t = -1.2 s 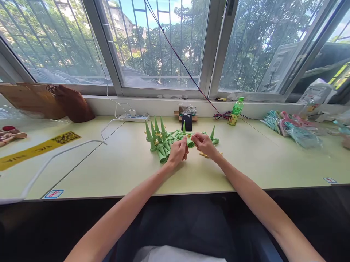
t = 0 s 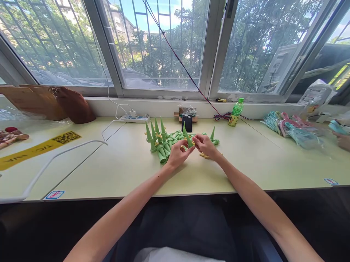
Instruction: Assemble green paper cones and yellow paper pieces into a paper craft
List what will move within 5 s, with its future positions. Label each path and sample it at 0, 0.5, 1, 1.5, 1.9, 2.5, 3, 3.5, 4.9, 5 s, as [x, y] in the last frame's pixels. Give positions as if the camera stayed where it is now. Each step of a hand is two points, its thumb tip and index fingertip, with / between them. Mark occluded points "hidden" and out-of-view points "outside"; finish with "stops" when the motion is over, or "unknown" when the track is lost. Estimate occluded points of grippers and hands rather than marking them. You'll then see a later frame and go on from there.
green paper cone with yellow trim: [188, 140] [190, 143] [192, 140] [191, 143] [192, 148] [191, 147] [190, 143] stops
left hand: [196, 147]/[191, 147] [194, 148]/[190, 147] [191, 145]/[189, 141] [193, 141]/[191, 146] [196, 145]/[189, 143] [194, 148]/[191, 146] [194, 146]/[191, 141] [188, 137]/[188, 143] [194, 148]/[191, 135] [194, 146]/[190, 134]

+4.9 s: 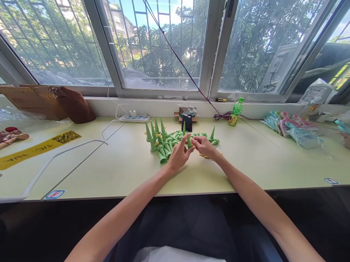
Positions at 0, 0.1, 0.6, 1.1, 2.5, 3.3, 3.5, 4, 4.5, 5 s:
left hand: [194, 148]/[191, 135] [194, 146]/[190, 133] [190, 137]/[191, 144] [193, 141]/[191, 144] [197, 149]/[191, 141] [192, 151]/[195, 143] [190, 151]/[195, 143] [192, 140]/[188, 142] [194, 141]/[193, 147] [196, 146]/[194, 146]

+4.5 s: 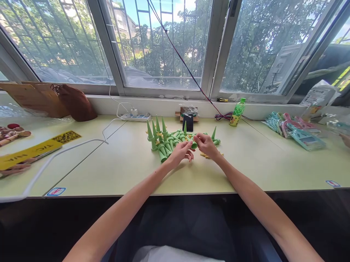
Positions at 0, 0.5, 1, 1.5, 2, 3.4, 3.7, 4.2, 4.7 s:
left hand: [195, 141]/[194, 147] [197, 146]/[195, 146] [196, 147]/[194, 145] [194, 147]/[193, 145] [193, 146]/[193, 143] [192, 140]/[190, 144] [194, 142]/[189, 143] [194, 147]/[191, 144] [192, 147]/[193, 147]

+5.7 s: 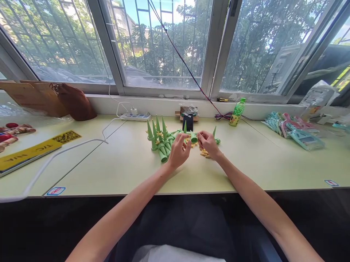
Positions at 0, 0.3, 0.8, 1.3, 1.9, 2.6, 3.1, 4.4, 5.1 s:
green paper cone with yellow trim: [193, 138] [189, 138] [189, 137] [193, 142] [193, 138] [188, 143] [189, 138] [191, 138] [188, 141]
left hand: [190, 141]/[191, 140] [193, 139]/[190, 145] [195, 144]/[189, 146] [192, 148]/[194, 144] [191, 144]/[191, 145] [190, 141]/[187, 148] [190, 142]/[189, 148] [192, 143]/[191, 145] [194, 141]/[192, 147]
right hand: [195, 133]/[198, 139] [193, 137]/[196, 141] [192, 138]/[196, 144] [193, 143]/[200, 144] [191, 144]/[199, 145] [189, 140]/[192, 145] [189, 139]/[194, 144] [188, 139]/[195, 144] [187, 143]/[193, 146]

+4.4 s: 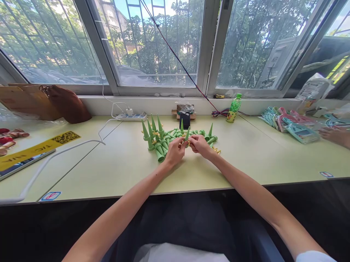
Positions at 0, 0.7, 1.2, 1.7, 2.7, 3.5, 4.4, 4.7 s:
green paper cone with yellow trim: [187, 136] [185, 139] [186, 138] [185, 138] [193, 153] [188, 155] stops
left hand: [189, 142]/[188, 144] [190, 139]/[189, 145] [190, 142]/[189, 147] [190, 140]/[189, 145] [194, 148]/[191, 148] [191, 146]/[189, 151] [187, 144]/[188, 141] [185, 143]/[186, 140]
right hand: [185, 138]/[192, 142] [184, 142]/[190, 144] [183, 145]/[193, 146] [183, 143]/[191, 145] [193, 139]/[191, 141] [191, 145]/[188, 148] [188, 140]/[185, 141] [187, 139]/[184, 141]

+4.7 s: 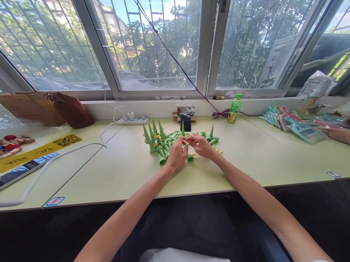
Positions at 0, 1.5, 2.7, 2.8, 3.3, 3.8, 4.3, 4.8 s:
green paper cone with yellow trim: [189, 156] [189, 156] [190, 154] [189, 153] [182, 144] stops
left hand: [187, 145]/[188, 141] [196, 149]/[191, 155] [192, 151]/[193, 151] [192, 149]/[192, 149] [191, 141]/[187, 140] [187, 142]/[182, 136] [186, 143]/[184, 137] [186, 144]/[186, 137]
right hand: [188, 141]/[186, 143] [193, 136]/[191, 139] [191, 137]/[189, 137] [192, 137]/[189, 137] [190, 138]/[190, 139] stops

